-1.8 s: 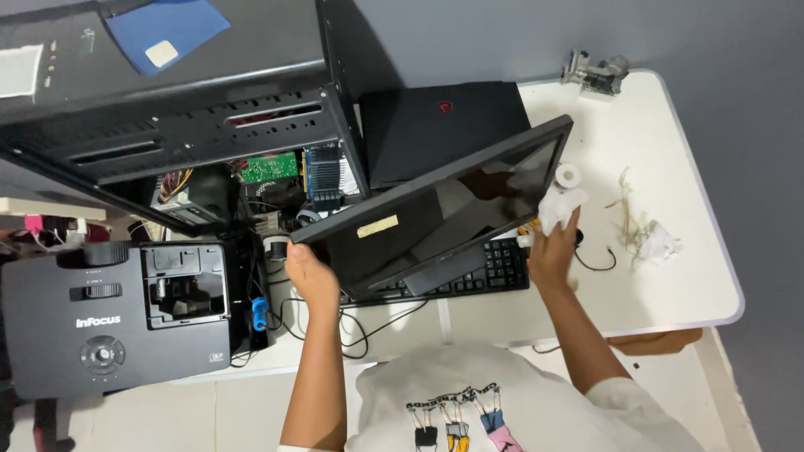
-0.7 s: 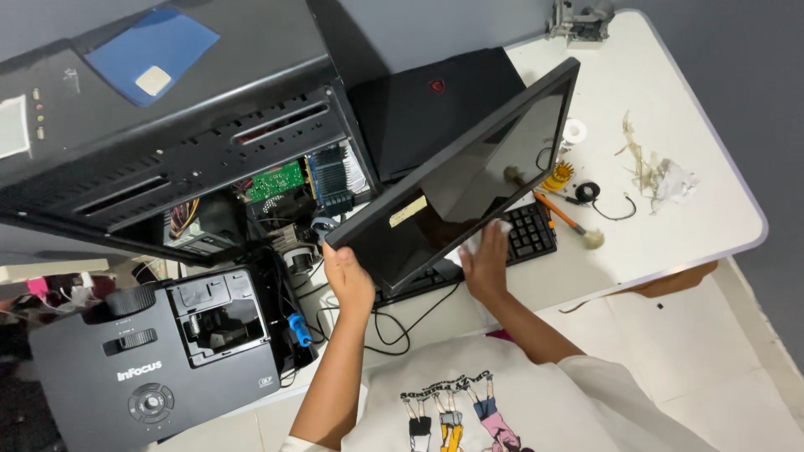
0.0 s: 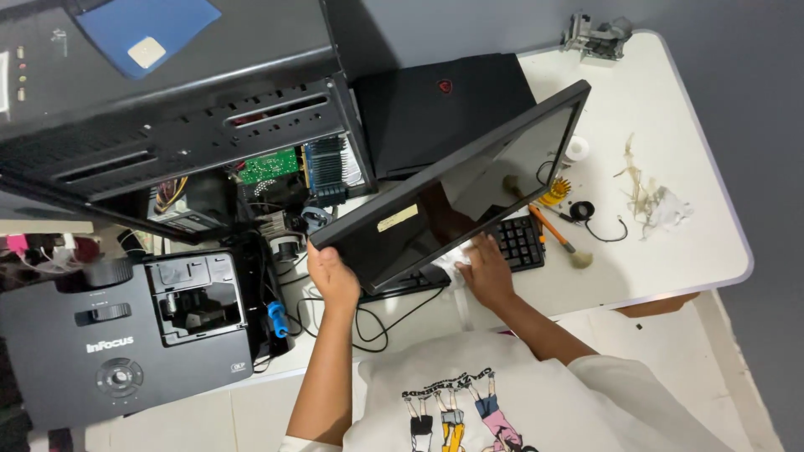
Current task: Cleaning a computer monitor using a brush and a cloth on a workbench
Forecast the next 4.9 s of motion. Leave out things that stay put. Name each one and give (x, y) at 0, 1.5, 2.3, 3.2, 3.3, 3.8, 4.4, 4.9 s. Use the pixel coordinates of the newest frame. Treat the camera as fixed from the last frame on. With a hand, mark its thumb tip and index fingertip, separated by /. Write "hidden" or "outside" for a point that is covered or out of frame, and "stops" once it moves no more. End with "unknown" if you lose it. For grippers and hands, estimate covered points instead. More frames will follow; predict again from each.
black computer monitor with stand: (455, 198) (462, 208) (457, 202) (514, 220) (498, 217) (520, 210) (438, 239) (472, 278)
white cleaning cloth: (457, 259) (470, 261) (417, 283) (526, 253) (530, 255) (583, 260) (582, 217) (600, 163)
left hand: (321, 245)/(329, 222) (351, 243)/(351, 251) (349, 242)/(345, 244) (451, 247)/(410, 198) (551, 175)/(537, 127) (564, 151)/(515, 127) (333, 257)/(340, 242) (377, 296)/(369, 265)
right hand: (455, 262)/(466, 251) (460, 270)/(451, 255) (407, 279)/(420, 272) (529, 260)/(522, 242) (538, 264)/(529, 245) (594, 266)/(588, 247) (579, 205)/(571, 194) (584, 151)/(587, 131)

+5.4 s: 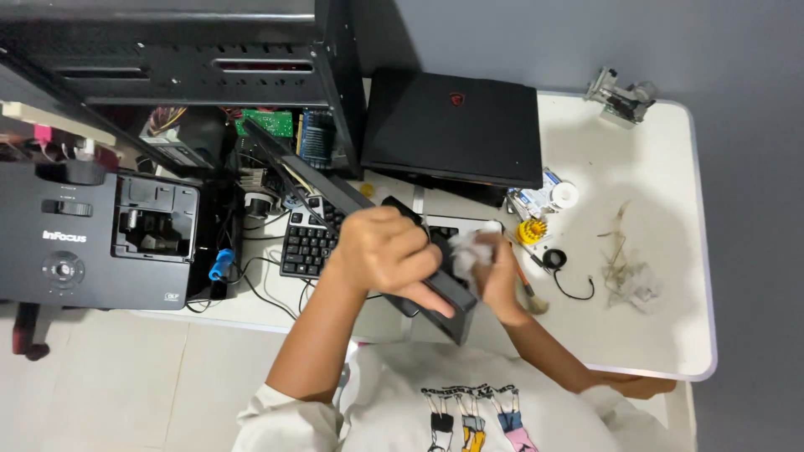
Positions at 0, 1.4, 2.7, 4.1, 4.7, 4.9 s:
black computer monitor with stand: (358, 226) (351, 290) (362, 262) (369, 266) (355, 267) (309, 295)
white cleaning cloth: (470, 254) (413, 245) (504, 232) (566, 226) stops
orange-handled brush: (526, 289) (526, 289) (526, 289) (519, 266) (495, 268) (500, 263)
left hand: (450, 323)/(426, 258) (483, 405)/(459, 351) (468, 272)/(452, 275) (453, 270)/(468, 214) (381, 277)/(282, 227) (291, 303)/(209, 246)
right hand: (472, 255)/(478, 234) (417, 240)/(417, 236) (511, 239)/(521, 216) (517, 277)/(515, 248) (494, 272)/(489, 253) (496, 264)/(498, 248)

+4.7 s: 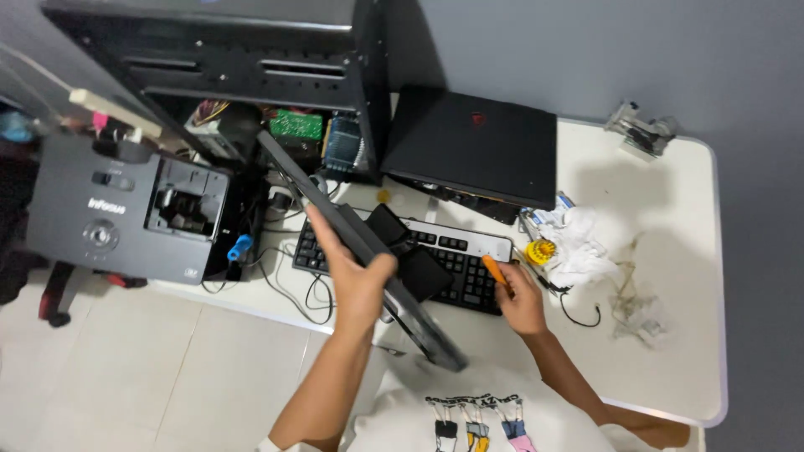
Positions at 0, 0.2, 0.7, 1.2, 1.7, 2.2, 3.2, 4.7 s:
black computer monitor with stand: (364, 249) (319, 271) (334, 268) (337, 259) (345, 252) (349, 251) stops
orange-handled brush: (499, 275) (498, 272) (344, 247) (331, 224) (386, 205) (376, 225) (386, 208) (395, 213)
left hand: (388, 264)/(302, 206) (302, 277)/(236, 216) (305, 301)/(273, 234) (316, 286)/(285, 218) (324, 282)/(297, 214) (330, 279)/(303, 212) (341, 280)/(315, 212) (345, 274)/(315, 207)
right hand: (499, 282)/(496, 263) (501, 274)/(505, 258) (435, 254)/(447, 244) (426, 240)/(420, 230) (452, 220)/(450, 208) (431, 231)/(444, 230) (439, 205)/(448, 206) (434, 201)/(439, 193)

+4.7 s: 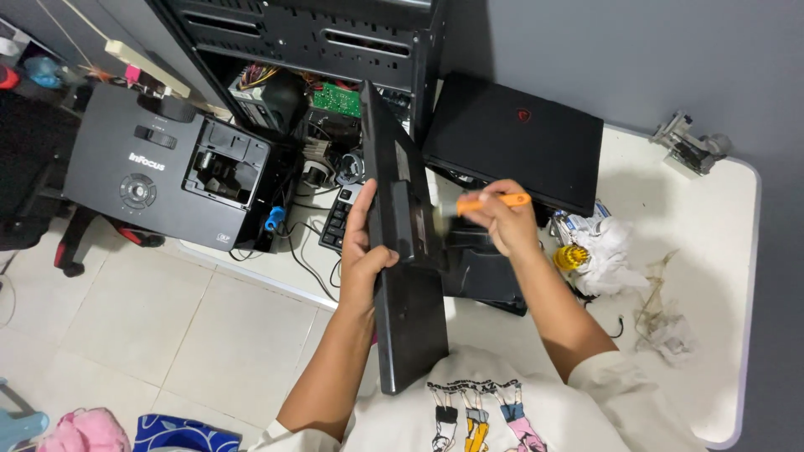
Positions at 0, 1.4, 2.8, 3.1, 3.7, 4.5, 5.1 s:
black computer monitor with stand: (406, 236) (404, 235) (404, 236) (404, 241) (389, 237) (384, 235) (379, 237)
orange-handled brush: (481, 205) (508, 235) (518, 289) (532, 268) (498, 176) (483, 174) (424, 169)
left hand: (395, 260)/(370, 189) (393, 261)/(371, 193) (391, 264)/(366, 198) (390, 262)/(368, 197) (378, 260)/(368, 191) (376, 259)/(349, 185) (358, 257)/(325, 181)
right hand: (481, 195)/(487, 188) (511, 240)/(499, 238) (507, 304)/(498, 312) (522, 266)/(513, 266) (501, 165)/(505, 163) (482, 180)/(490, 173) (433, 158)/(436, 156)

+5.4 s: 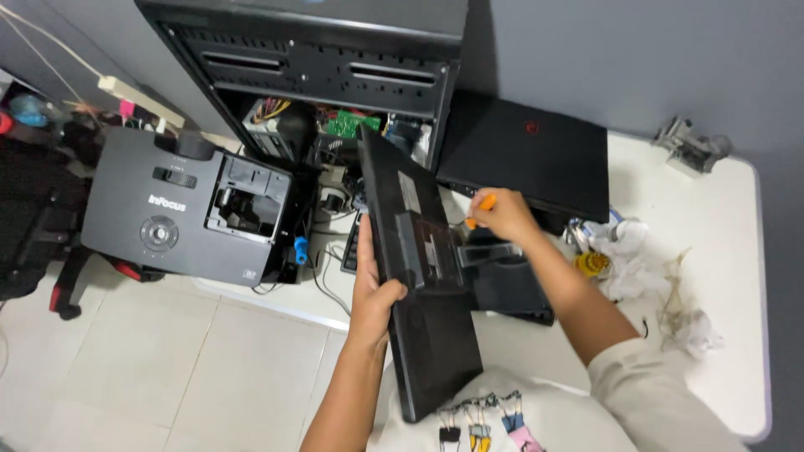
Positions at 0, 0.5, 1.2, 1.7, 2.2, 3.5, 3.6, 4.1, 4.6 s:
orange-handled brush: (477, 215) (429, 160) (444, 150) (441, 180) (453, 198) (466, 301) (490, 303) (486, 339) (514, 411)
left hand: (403, 291)/(364, 216) (405, 297)/(365, 223) (396, 296)/(361, 220) (400, 295)/(364, 218) (399, 288)/(362, 216) (373, 252)/(355, 215) (385, 260)/(356, 215) (397, 262)/(363, 215) (388, 260)/(359, 214)
right hand: (469, 213)/(469, 206) (436, 147)/(439, 143) (454, 141)/(455, 136) (456, 171)/(455, 163) (444, 198)/(444, 187) (467, 298)/(466, 294) (488, 297)/(487, 292) (495, 332)/(491, 330) (510, 404)/(504, 400)

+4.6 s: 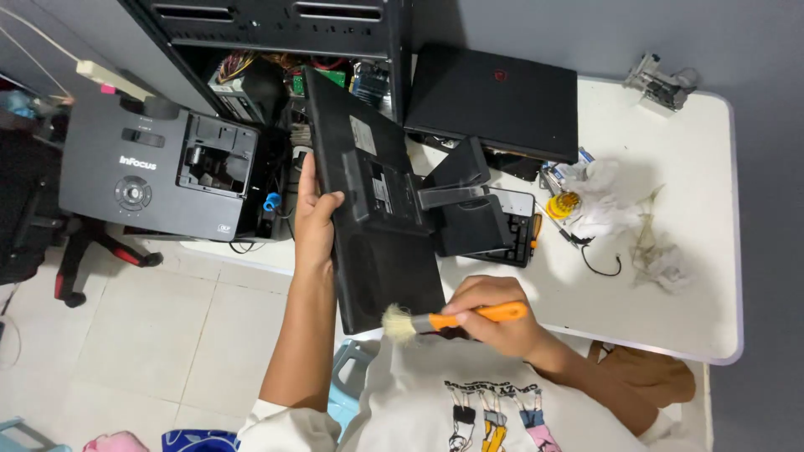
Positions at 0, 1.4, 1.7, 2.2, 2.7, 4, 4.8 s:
black computer monitor with stand: (373, 203) (354, 197) (356, 193) (365, 194) (370, 196) (367, 193) (382, 194)
orange-handled brush: (454, 319) (429, 181) (456, 149) (459, 210) (459, 181) (441, 170) (498, 203)
left hand: (340, 196)/(310, 154) (327, 200)/(292, 155) (335, 200)/(300, 148) (347, 200)/(311, 150) (351, 200)/(313, 150) (351, 194)/(320, 150) (373, 197)/(332, 148)
right hand: (449, 312)/(445, 310) (427, 177)/(427, 169) (449, 139)/(454, 138) (457, 202)/(458, 202) (463, 172)/(461, 169) (434, 178)/(429, 179) (493, 209)/(490, 208)

